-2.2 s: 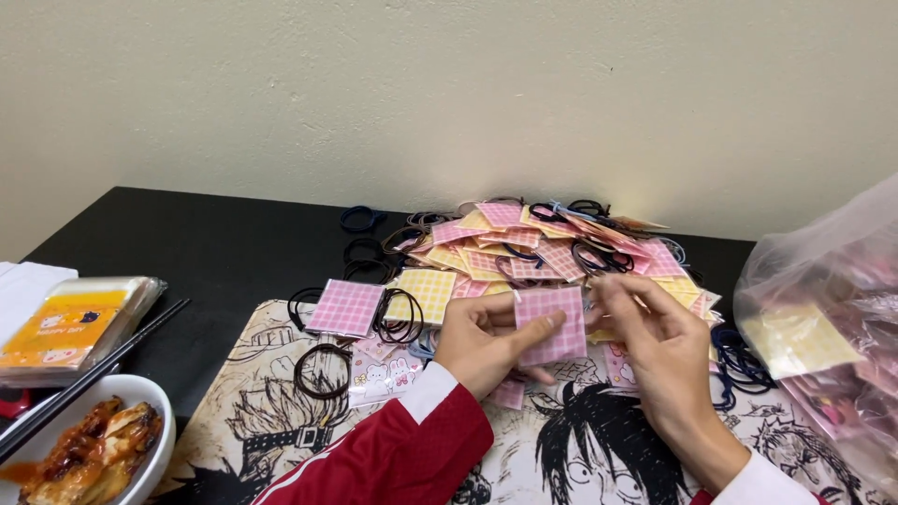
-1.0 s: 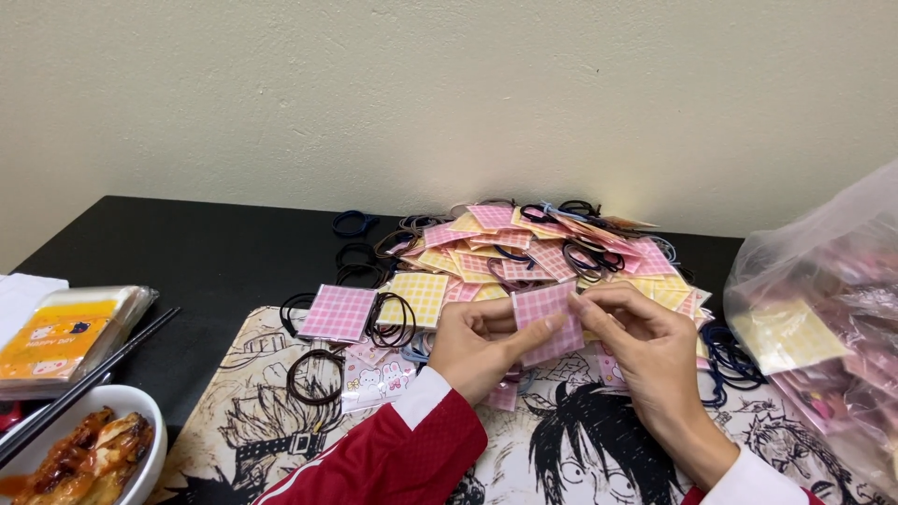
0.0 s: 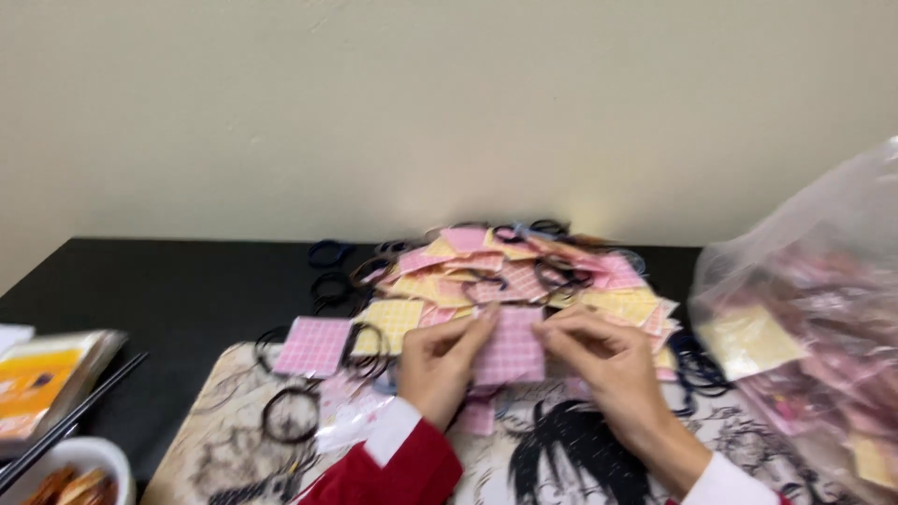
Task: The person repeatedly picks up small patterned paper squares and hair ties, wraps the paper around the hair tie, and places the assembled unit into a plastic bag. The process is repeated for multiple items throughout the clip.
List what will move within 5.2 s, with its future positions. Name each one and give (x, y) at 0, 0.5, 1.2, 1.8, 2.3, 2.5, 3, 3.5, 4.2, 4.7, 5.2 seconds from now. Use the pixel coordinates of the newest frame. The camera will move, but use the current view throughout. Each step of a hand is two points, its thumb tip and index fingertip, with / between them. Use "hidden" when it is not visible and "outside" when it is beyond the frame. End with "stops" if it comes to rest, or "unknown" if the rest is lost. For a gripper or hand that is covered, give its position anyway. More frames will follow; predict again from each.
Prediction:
pink checkered packet: (508, 346) (721, 288) hidden hidden hidden hidden hidden hidden hidden hidden hidden
yellow checkered packet: hidden (559, 349) (559, 349) (541, 347) (532, 345) (530, 370) (532, 355) (519, 335) (538, 330) (525, 350) (505, 360)
left hand: (496, 317)/(504, 323) (527, 351)/(539, 335) (548, 403)/(564, 382) (541, 396)/(552, 371) (522, 361)/(532, 330) (541, 383)/(530, 310) (529, 394)/(518, 293) (509, 346)/(503, 294) (506, 335)/(491, 302) (516, 336)/(518, 325) (509, 325)/(513, 341)
right hand: (543, 338)/(533, 330) (760, 273)/(741, 267) (854, 224)/(875, 166) (561, 360)/(560, 334) (547, 363)/(543, 337) (540, 334)/(537, 315) (539, 330)/(535, 290) (544, 327)/(543, 316) (561, 313)/(559, 304) (536, 333)/(537, 310) (516, 360)/(512, 324)

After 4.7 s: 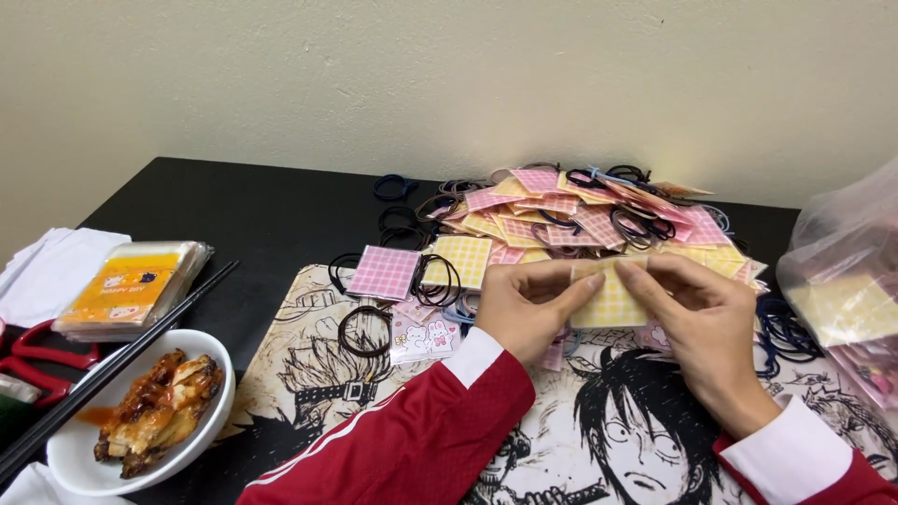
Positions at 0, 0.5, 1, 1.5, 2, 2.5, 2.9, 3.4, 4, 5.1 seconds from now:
yellow checkered packet: (608, 293) (587, 300) (590, 290) (599, 289) (605, 294) (574, 281) (557, 279) (565, 276) (549, 266) (551, 267)
gray-brown hair tie: hidden hidden hidden hidden hidden hidden hidden (621, 242) (613, 265) (616, 275)
black hair tie: (641, 226) (641, 226) (641, 226) (641, 226) (641, 226) (641, 226) (641, 226) (640, 246) (644, 275) (646, 308)
left hand: (602, 277)/(603, 267) (597, 266)/(597, 282) (607, 280)/(604, 266) (605, 290)/(613, 278) (591, 293)/(607, 280) (605, 283)/(607, 268) (577, 267)/(587, 228) (596, 274)/(597, 263) (580, 263)/(569, 249) (581, 264)/(576, 271)
right hand: (624, 276)/(626, 253) (600, 302)/(601, 263) (608, 296)/(611, 259) (611, 297)/(612, 266) (632, 281)/(638, 256) (621, 283)/(612, 264) (630, 271)/(641, 227) (620, 287)/(631, 262) (616, 288)/(632, 245) (646, 268)/(651, 261)

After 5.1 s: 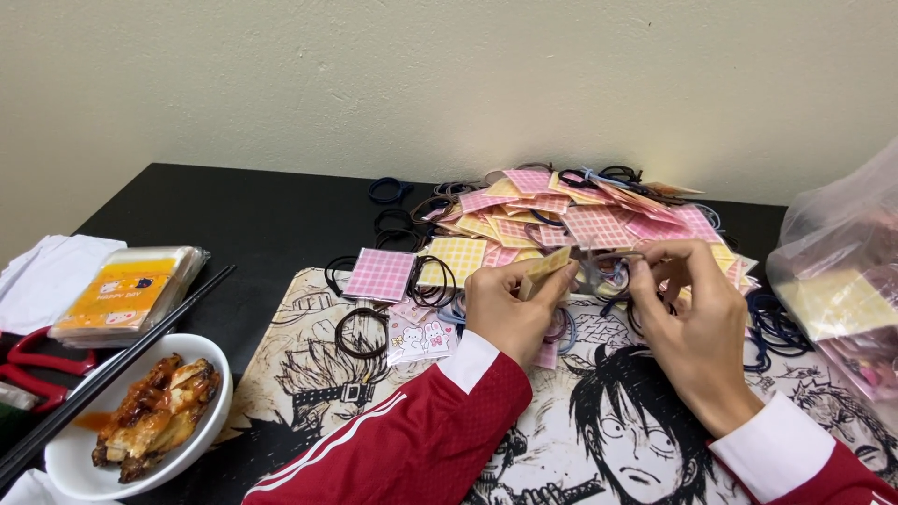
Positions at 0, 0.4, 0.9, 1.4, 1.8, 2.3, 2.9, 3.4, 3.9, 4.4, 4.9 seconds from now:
yellow checkered packet: (546, 268) (543, 269) (545, 274) (555, 286) (566, 287) (563, 289) (558, 280) (566, 285) stops
gray-brown hair tie: (609, 275) (620, 314) (582, 314) (580, 293) (613, 301) (603, 297) (595, 298) (615, 288) (622, 284) (622, 284) (619, 270)
left hand: (574, 265)/(570, 272) (569, 267)/(562, 253) (568, 275)/(566, 260) (577, 292)/(580, 271) (592, 294)/(589, 272) (584, 289)/(588, 270) (587, 290)/(581, 265) (591, 297)/(592, 265) (599, 289)/(599, 273) (596, 274)/(601, 267) (595, 270)/(598, 279)
right hand: (639, 268)/(643, 261) (638, 275)/(641, 249) (598, 306)/(595, 299) (600, 295)/(604, 264) (607, 290)/(609, 269) (606, 295)/(599, 273) (598, 297)/(596, 266) (595, 294)/(595, 269) (609, 282)/(609, 272) (604, 287)/(608, 269) (615, 276)/(617, 265)

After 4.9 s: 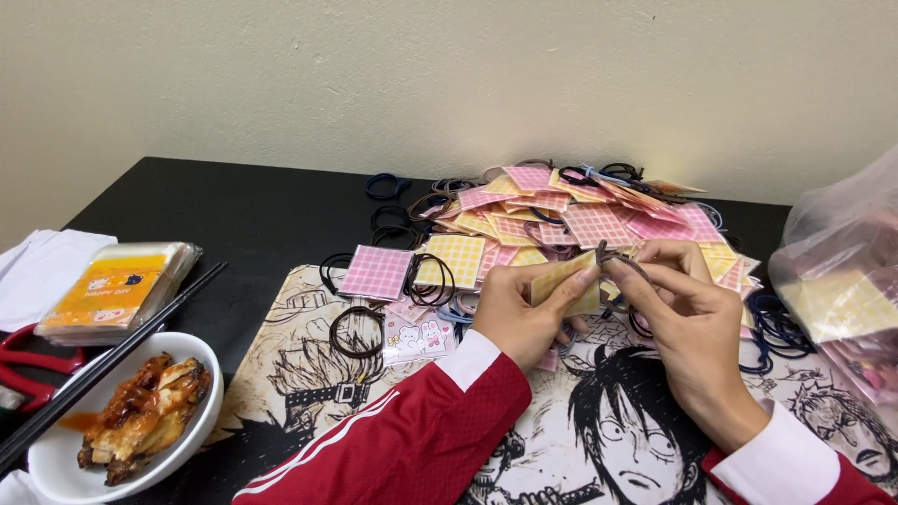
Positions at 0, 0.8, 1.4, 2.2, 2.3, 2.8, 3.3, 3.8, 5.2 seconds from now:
yellow checkered packet: (565, 285) (569, 291) (563, 293) (562, 289) (562, 287) (581, 279) (582, 283) (590, 279) (602, 290)
left hand: (595, 270)/(598, 279) (602, 284)/(599, 287) (599, 294)/(599, 293) (600, 292)/(596, 277) (601, 290)/(596, 276) (600, 281)/(593, 261) (595, 284)/(593, 268) (583, 271)/(579, 258) (591, 285)/(587, 263)
right hand: (615, 276)/(617, 264) (615, 278)/(629, 263) (605, 288)/(608, 264) (608, 288)/(603, 271) (607, 287)/(599, 279) (613, 277)/(608, 260) (606, 284)/(594, 277) (605, 282)/(591, 264) (605, 287)/(588, 282)

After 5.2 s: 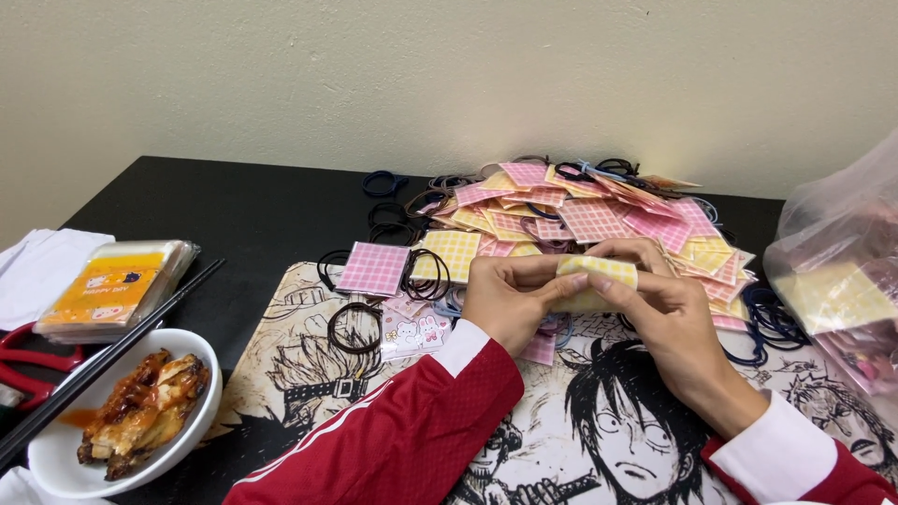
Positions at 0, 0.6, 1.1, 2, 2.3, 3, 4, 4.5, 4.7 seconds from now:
yellow checkered packet: (596, 283) (588, 271) (588, 277) (576, 281) (588, 280) (587, 277) (579, 282) stops
left hand: (585, 278)/(582, 257) (588, 273)/(580, 251) (589, 284)/(584, 257) (579, 262)/(582, 256) (592, 282)/(590, 256) (597, 288)/(594, 262) (593, 270)/(589, 259) (589, 269)/(587, 265) (583, 260)/(584, 262)
right hand: (600, 280)/(582, 275) (583, 292)/(576, 267) (619, 269)/(640, 213) (640, 245)/(610, 266) (632, 257)/(615, 256) (620, 266)/(619, 253) (612, 273)/(610, 257) (606, 275)/(603, 264) (606, 274)/(602, 264)

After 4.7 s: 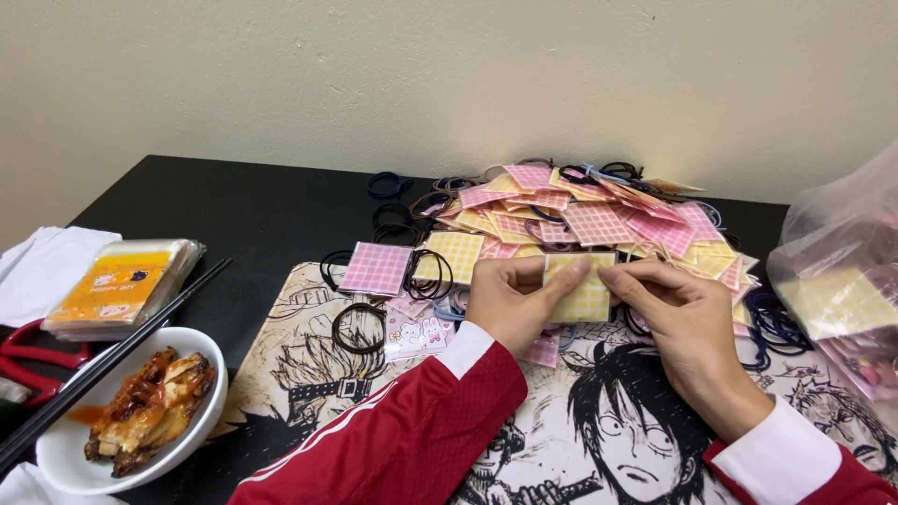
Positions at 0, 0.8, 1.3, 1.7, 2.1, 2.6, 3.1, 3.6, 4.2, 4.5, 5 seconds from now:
yellow checkered packet: (578, 288) (682, 315) outside outside hidden hidden hidden hidden hidden hidden hidden
salmon-pink checkered packet: (600, 223) (600, 223) (600, 223) (600, 223) (600, 223) (593, 226) (604, 268) (588, 284) (577, 258) (576, 277) (580, 257)
left hand: (584, 264)/(586, 266) (608, 297)/(608, 317) (592, 336)/(602, 312) (602, 333)/(617, 323) (625, 329)/(637, 328) (632, 328)/(630, 325) (597, 254)/(608, 285) (590, 277)/(586, 258) (589, 277)/(575, 247) (597, 301)/(588, 259) (591, 284)/(564, 232)
right hand: (608, 279)/(604, 268) (705, 285)/(704, 288) outside outside outside (619, 289)/(604, 250) (638, 282)/(649, 246) (616, 303)/(608, 270) (612, 284)/(616, 244) (600, 299)/(599, 252) (602, 300)/(609, 230)

